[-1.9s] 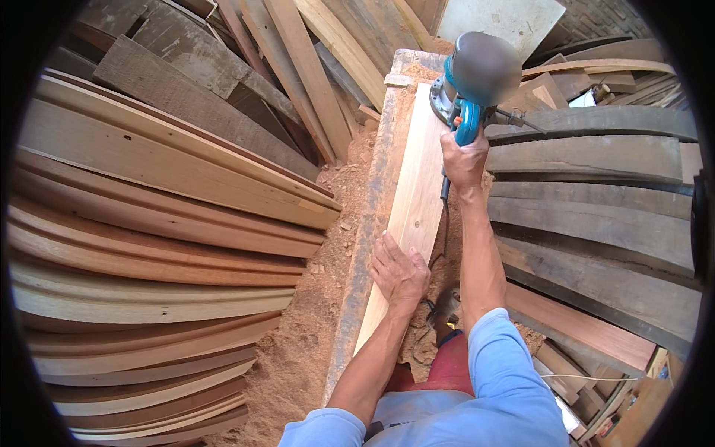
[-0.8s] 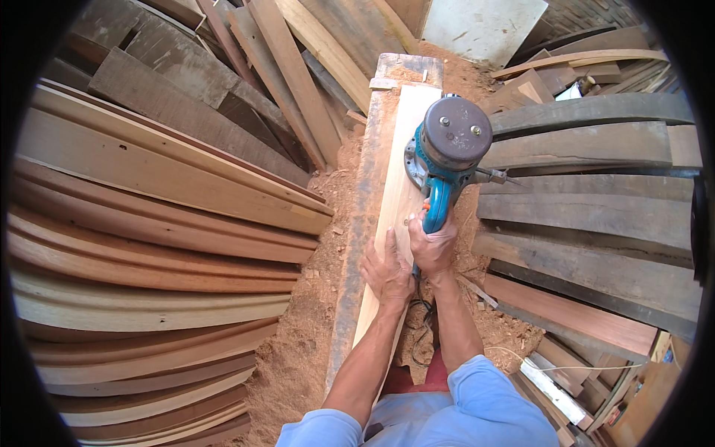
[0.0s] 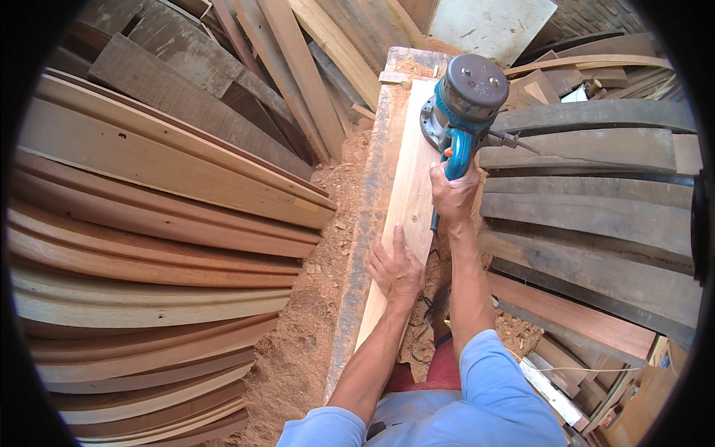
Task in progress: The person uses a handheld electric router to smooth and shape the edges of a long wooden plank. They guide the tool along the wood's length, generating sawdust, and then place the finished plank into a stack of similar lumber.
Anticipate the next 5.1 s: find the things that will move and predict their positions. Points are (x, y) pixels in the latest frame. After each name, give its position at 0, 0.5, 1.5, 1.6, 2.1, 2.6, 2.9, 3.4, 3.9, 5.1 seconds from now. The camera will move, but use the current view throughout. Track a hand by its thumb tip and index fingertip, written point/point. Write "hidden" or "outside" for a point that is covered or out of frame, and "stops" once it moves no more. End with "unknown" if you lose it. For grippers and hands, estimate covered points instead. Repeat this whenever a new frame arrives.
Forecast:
teal and grey electric router: (466, 106) (464, 71) (448, 205) (451, 195) (460, 138) (462, 72) (461, 200) (447, 234) (460, 141) (435, 280)
left hand: (404, 251)/(396, 224) (406, 253)/(396, 225) (385, 292)/(367, 276) (386, 292)/(368, 276) (385, 291)/(366, 276) (384, 294)/(366, 278) (387, 290)/(369, 275) (380, 319)/(363, 309) (379, 321)/(362, 311) (375, 324)/(363, 308)
right hand: (437, 166)/(447, 151) (442, 117)/(452, 103) (412, 271)/(427, 255) (413, 260)/(427, 244) (426, 203)/(438, 187) (443, 118)/(451, 104) (429, 267)/(439, 256) (406, 295)/(420, 281) (431, 187)/(445, 173) (393, 332)/(407, 322)

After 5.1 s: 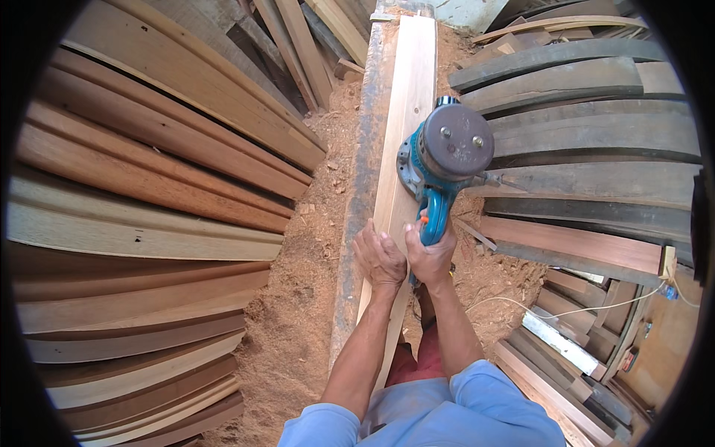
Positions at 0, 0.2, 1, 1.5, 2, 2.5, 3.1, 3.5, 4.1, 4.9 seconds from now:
teal and grey electric router: (447, 158) (451, 134) (454, 27) (443, 214) (437, 237) (443, 195) (450, 134) (451, 85) (451, 45) (423, 303)
left hand: (385, 233)/(369, 221) (387, 233)/(370, 222) (389, 233)/(370, 223) (373, 237)/(364, 233) (370, 289)/(362, 289) (371, 291)/(362, 290) (372, 293)/(362, 291) (372, 295)/(364, 293) (372, 298)/(363, 295) (363, 317)/(357, 316)
right hand: (411, 226)/(424, 213) (415, 202)/(427, 187) (435, 63)/(444, 53) (411, 282)/(425, 268) (397, 300)/(408, 288) (405, 263)/(415, 251) (419, 197)/(430, 181) (428, 134)/(438, 122) (431, 82)/(440, 71) (388, 355)/(398, 349)

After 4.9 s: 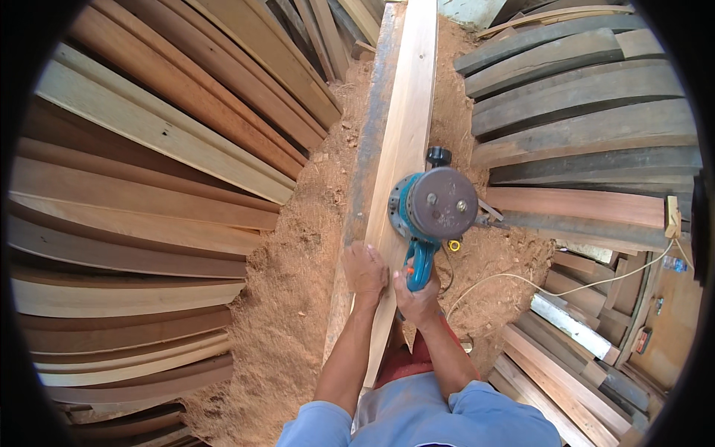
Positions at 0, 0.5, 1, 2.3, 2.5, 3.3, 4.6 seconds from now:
teal and grey electric router: (433, 212) (439, 184) (443, 154) (436, 178) (426, 253) (433, 210) (412, 302)
left hand: (371, 249)/(364, 249) (372, 249)/(365, 249) (373, 249)/(367, 249) (368, 251)/(361, 249) (363, 294)/(356, 290) (367, 295)/(359, 295) (357, 290)/(352, 285)
right hand: (397, 275)/(408, 267) (400, 247)/(412, 236) (407, 218)/(419, 207) (409, 244)/(418, 233) (395, 314)/(405, 304) (397, 271)/(407, 261) (382, 355)/(393, 345)

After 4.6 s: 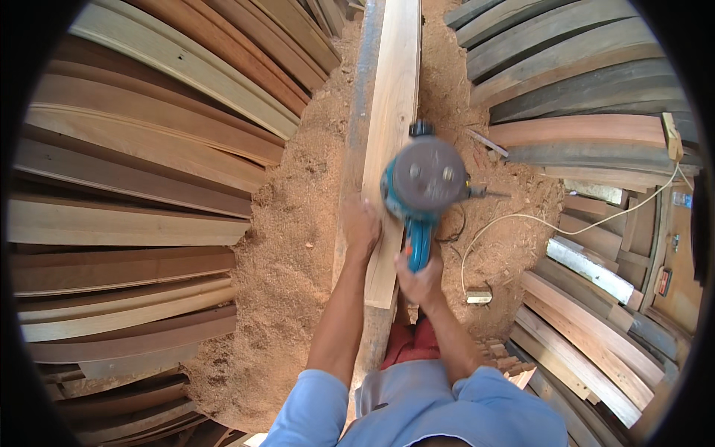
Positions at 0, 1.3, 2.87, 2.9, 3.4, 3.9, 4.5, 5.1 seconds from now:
teal and grey electric router: (425, 187) (430, 110) (419, 186) (421, 179) (430, 67) (430, 67) (427, 254) (423, 242)
left hand: (366, 199)/(361, 198) (365, 244)/(362, 241) (363, 234)/(359, 236) (363, 234)/(359, 235) (363, 238)/(360, 240) (359, 250)/(356, 234) (362, 251)/(362, 235) (362, 246)/(363, 231)
right hand: (399, 254)/(410, 243) (401, 177)/(413, 167) (384, 253)/(395, 244) (386, 248)/(397, 238) (407, 117)/(418, 105) (410, 120)/(419, 104) (397, 314)/(407, 305) (388, 303)/(396, 298)

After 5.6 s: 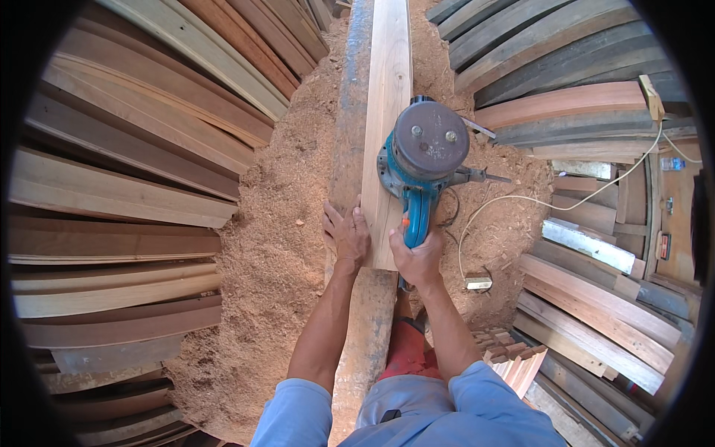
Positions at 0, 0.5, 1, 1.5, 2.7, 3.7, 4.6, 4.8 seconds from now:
teal and grey electric router: (425, 154) (423, 117) (423, 79) (418, 49) (412, 247) (421, 126) (412, 278) (410, 273)
left hand: (357, 211)/(357, 199) (357, 212)/(358, 200) (357, 215)/(357, 202) (355, 216)/(355, 203) (341, 207)/(337, 192) (349, 206)/(326, 200) (355, 198)/(352, 188) (355, 204)/(350, 194)
right hand: (395, 231)/(404, 220) (396, 187)/(406, 175) (401, 141)/(410, 127) (400, 94)/(407, 80) (380, 319)/(390, 305) (396, 194)/(402, 179) (381, 342)/(391, 330) (377, 337)/(388, 324)

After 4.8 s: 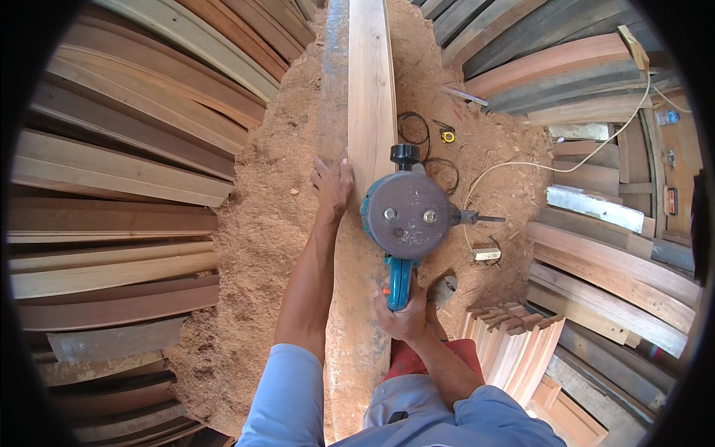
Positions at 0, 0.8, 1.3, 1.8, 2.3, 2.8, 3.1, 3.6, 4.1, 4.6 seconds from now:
teal and grey electric router: (406, 218) (403, 48) (410, 167) (407, 194) (403, 108) (400, 62) (404, 153) (407, 214) (408, 110) (403, 125)
left hand: (347, 162)/(341, 156) (348, 189)/(350, 173) (346, 188)/(348, 172) (347, 189)/(346, 173) (346, 191)/(348, 173) (345, 188)/(347, 172) (344, 189)/(345, 171) (360, 215)/(368, 194) (369, 131)/(370, 118) (366, 150)/(368, 131)
right hand: (377, 293)/(387, 276) (388, 105)/(398, 93) (385, 248)/(394, 233) (379, 274)/(390, 259) (383, 183)/(392, 167) (384, 121)/(392, 104) (383, 238)/(391, 222) (380, 288)/(389, 273) (383, 190)/(391, 178) (381, 207)/(390, 188)

